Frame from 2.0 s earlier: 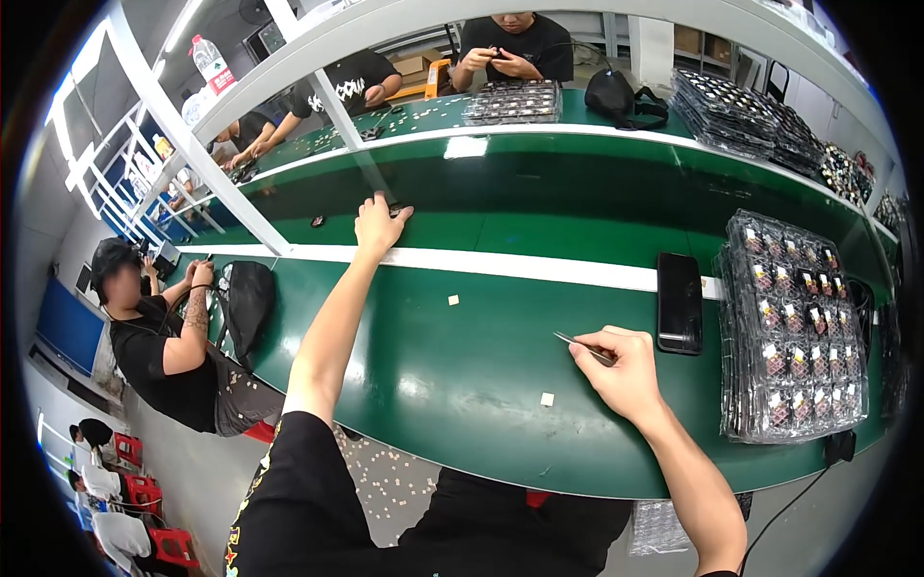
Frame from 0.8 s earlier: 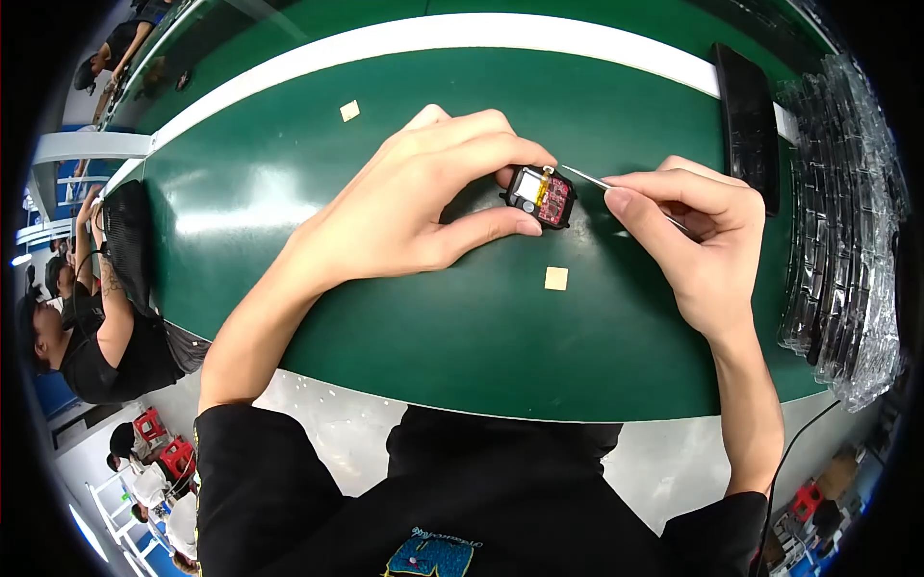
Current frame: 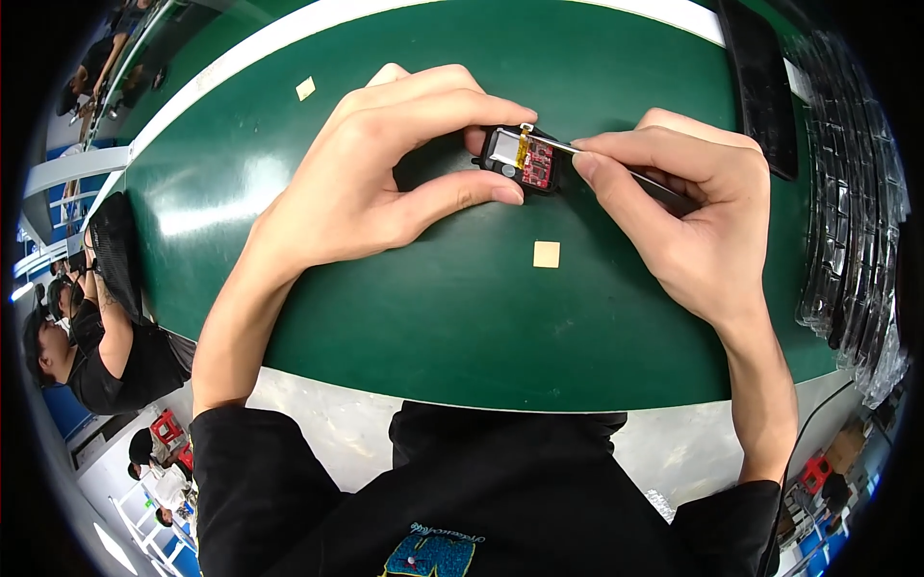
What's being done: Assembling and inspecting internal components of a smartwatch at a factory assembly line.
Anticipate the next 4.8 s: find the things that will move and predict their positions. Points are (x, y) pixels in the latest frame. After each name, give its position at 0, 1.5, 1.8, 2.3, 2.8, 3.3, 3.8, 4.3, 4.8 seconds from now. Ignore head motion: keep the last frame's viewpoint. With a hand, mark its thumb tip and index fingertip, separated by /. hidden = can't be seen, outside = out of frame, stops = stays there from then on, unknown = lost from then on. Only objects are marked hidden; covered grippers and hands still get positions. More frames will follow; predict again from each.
left hand: (490, 205)/(526, 124) (485, 188)/(516, 120) (478, 189)/(516, 120) (475, 194)/(525, 129) (478, 197)/(527, 134) (490, 194)/(527, 141) (484, 196)/(521, 139) (482, 197)/(522, 138) (478, 209)/(519, 137)

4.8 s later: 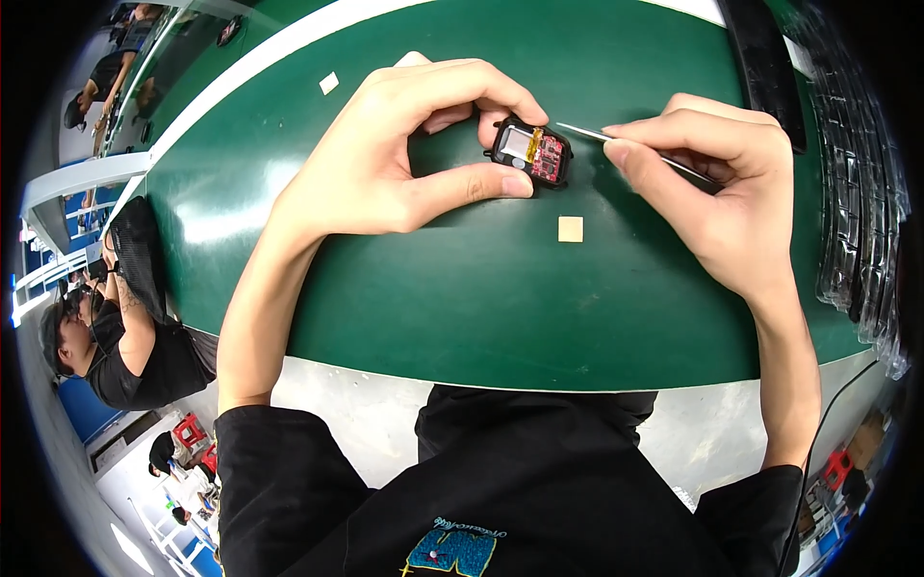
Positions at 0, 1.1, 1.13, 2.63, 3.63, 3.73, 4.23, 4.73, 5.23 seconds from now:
metal tweezers: (632, 149) (630, 102) (623, 99) (629, 108) (637, 81) (634, 82) (626, 150) (613, 143) (621, 139)
open black smartwatch case: (530, 151) (513, 146) (510, 137) hidden hidden hidden hidden hidden hidden
open black smartwatch case: (230, 29) (230, 29) (230, 29) (230, 29) (483, 66) (485, 73) (520, 121) (524, 127) (529, 122)
left hand: (499, 193)/(535, 122) (506, 179)/(522, 98) (499, 182)/(512, 102) outside (502, 147)/(514, 37) (502, 133)/(514, 41) (511, 178)/(534, 97) (513, 188)/(543, 104) (511, 181)/(525, 97)
right hand: (621, 151)/(608, 133) (629, 87)/(619, 71) (618, 93)/(609, 77) (617, 108)/(608, 92) (641, 90)/(630, 80) (637, 91)/(629, 82) (618, 145)/(611, 131) (603, 143)/(598, 134) (612, 144)/(599, 114)

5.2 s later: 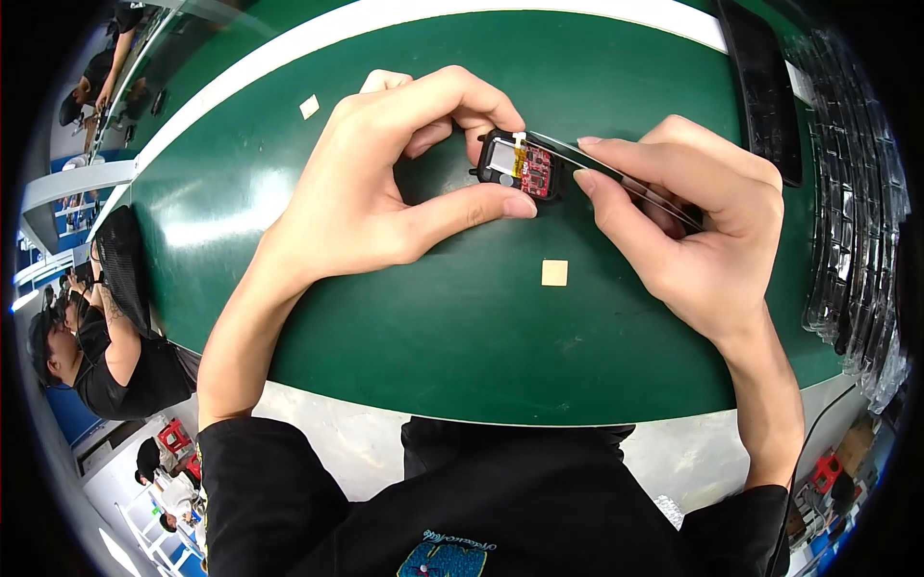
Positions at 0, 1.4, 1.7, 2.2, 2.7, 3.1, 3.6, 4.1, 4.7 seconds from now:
metal tweezers: (612, 176) (606, 183) (606, 184) (605, 188) (610, 189) (601, 184) (606, 189) stops
open black smartwatch case: (518, 166) (511, 177) (513, 178) (512, 174) (514, 172) (517, 172) (510, 181) (510, 187) (508, 189)
left hand: (497, 214)/(514, 128) (484, 221)/(512, 144) (491, 224)/(520, 148) (486, 214)/(514, 130) (493, 217)/(514, 139) (496, 215)/(514, 140) (478, 232)/(509, 144) (491, 240)/(522, 155) (493, 235)/(512, 162)
right hand: (603, 180)/(592, 149) (596, 182)/(586, 166) (594, 182)/(584, 167) (603, 187)/(588, 171) (604, 186)/(591, 160) (596, 182)/(582, 151) (596, 193)/(588, 171) (599, 198)/(588, 179) (593, 198)/(582, 179)

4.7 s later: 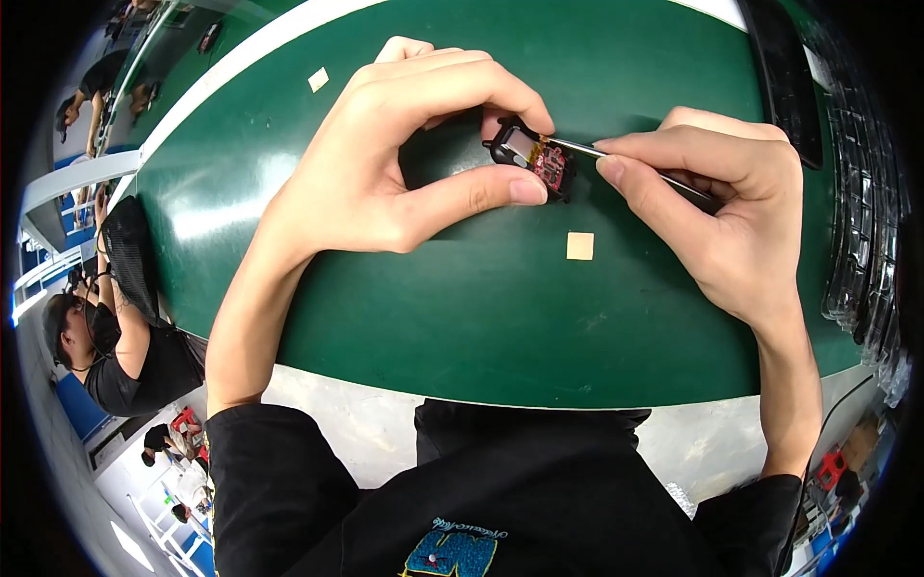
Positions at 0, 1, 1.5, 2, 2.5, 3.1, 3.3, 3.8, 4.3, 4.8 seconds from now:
metal tweezers: (630, 164) (654, 117) (603, 108) (613, 104) (632, 112) (651, 108) (658, 108) (658, 81) (650, 116) (630, 165)
open black smartwatch case: (530, 157) (524, 152) (491, 17) hidden hidden hidden hidden hidden hidden hidden
open black smartwatch case: (209, 38) (209, 38) (209, 38) (209, 38) (209, 38) outside outside (552, 181) (544, 156) (537, 157)
left hand: (514, 206)/(533, 131) (501, 197)/(531, 116) (506, 71)/outside unknown
right hand: (618, 169)/(607, 149) (639, 116)/(628, 98) (600, 114)/(586, 92) (612, 104)/(617, 122) (629, 124)/(613, 113) (638, 107)/(631, 87) (644, 106)/(638, 89) (658, 85)/(645, 74) (653, 130)/(642, 108) (624, 172)/(611, 153)

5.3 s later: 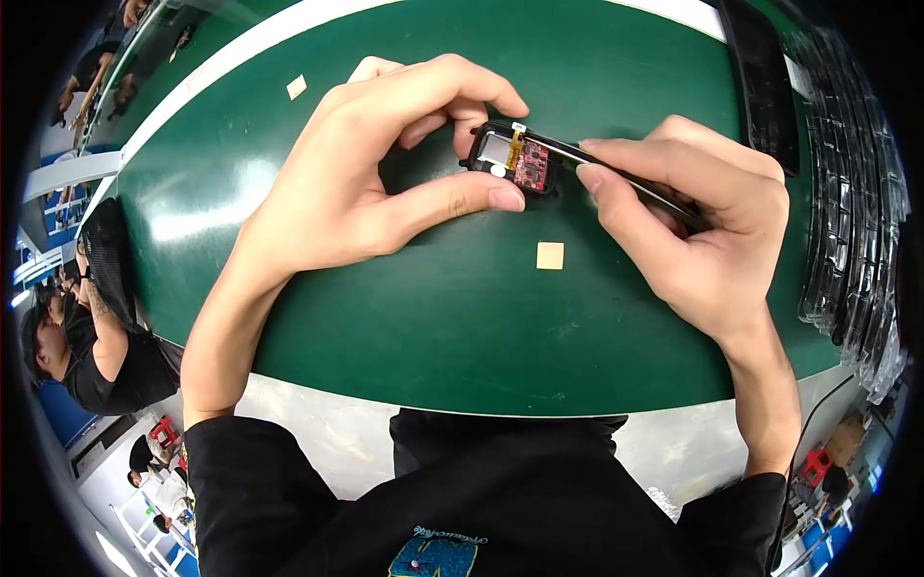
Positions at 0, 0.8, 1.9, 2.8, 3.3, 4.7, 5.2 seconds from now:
metal tweezers: (612, 173) (597, 176) (598, 183) (622, 143) (570, 121) (592, 134) (632, 98)
open black smartwatch case: (511, 159) (499, 164) (503, 170) (503, 169) (417, 59) hidden hidden
open black smartwatch case: (185, 35) (185, 35) (185, 35) (185, 35) (185, 35) hidden outside
left hand: (487, 212)/(508, 118) (466, 223)/(502, 130) (482, 212)/(510, 150) (480, 222)/(517, 130) (429, 113)/(414, 20) outside outside
right hand: (603, 178)/(592, 149) (588, 181)/(580, 154) (592, 188)/(581, 165) (613, 143)/(606, 123) (571, 128)/(557, 112) (585, 145)/(573, 127) (632, 100)/(622, 91)

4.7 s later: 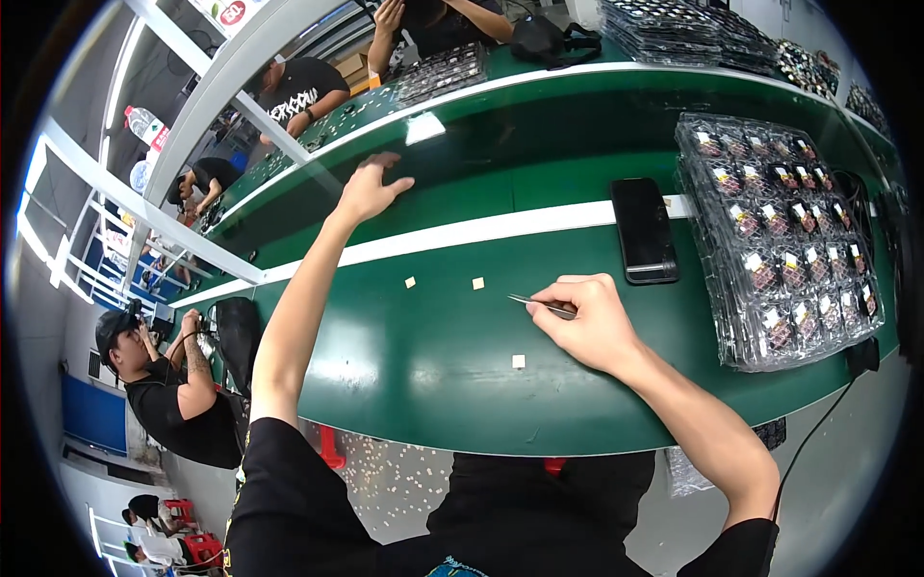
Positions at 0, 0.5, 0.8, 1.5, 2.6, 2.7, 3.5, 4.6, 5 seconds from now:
metal tweezers: (541, 304) (560, 281) (557, 273) (555, 322) (545, 318) (545, 318) (551, 325) (552, 303) (541, 307)
open black smartwatch case: hidden (448, 219) (499, 307) (504, 321) (505, 317) (506, 317) (500, 323) (505, 331) (520, 272)
left hand: (409, 180)/(395, 157) (461, 232)/(459, 194) (498, 347)/(508, 276) (500, 351)/(515, 307) (502, 349)/(512, 305) (501, 349)/(512, 305) (497, 348)/(511, 311) (497, 358)/(508, 316) (518, 305)/(519, 248)
right hand: (536, 309)/(534, 303) (558, 283)/(557, 279) (558, 276)/(554, 276) (554, 323)/(550, 320) (551, 321)/(538, 307) (551, 321)/(538, 307) (549, 328)/(541, 318) (544, 303)/(540, 294) (533, 308)/(531, 304)

